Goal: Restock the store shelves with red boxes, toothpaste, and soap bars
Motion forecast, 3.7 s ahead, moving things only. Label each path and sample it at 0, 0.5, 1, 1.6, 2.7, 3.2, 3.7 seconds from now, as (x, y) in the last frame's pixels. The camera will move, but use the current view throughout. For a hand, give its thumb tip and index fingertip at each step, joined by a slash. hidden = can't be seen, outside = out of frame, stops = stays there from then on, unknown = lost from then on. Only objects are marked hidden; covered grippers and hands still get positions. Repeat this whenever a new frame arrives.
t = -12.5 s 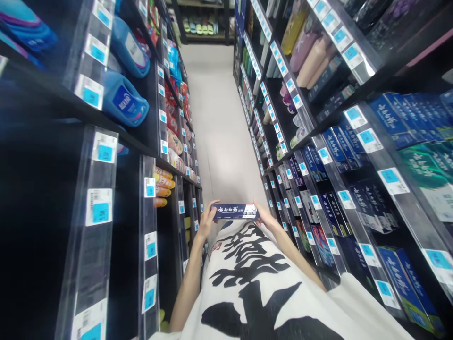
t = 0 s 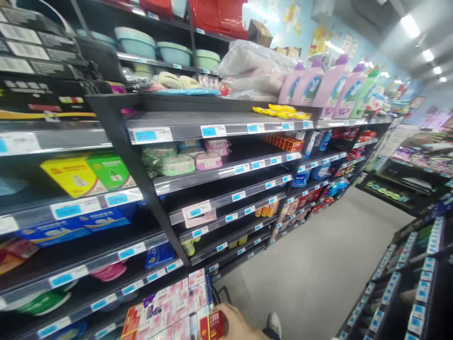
red soap box: hidden (226, 304) (220, 309) (185, 327) (223, 302) (246, 277) (263, 200)

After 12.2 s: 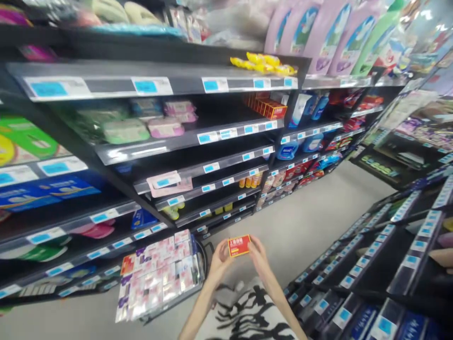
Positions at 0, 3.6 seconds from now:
right hand: (249, 243)/(248, 235) (284, 195)/(284, 198)

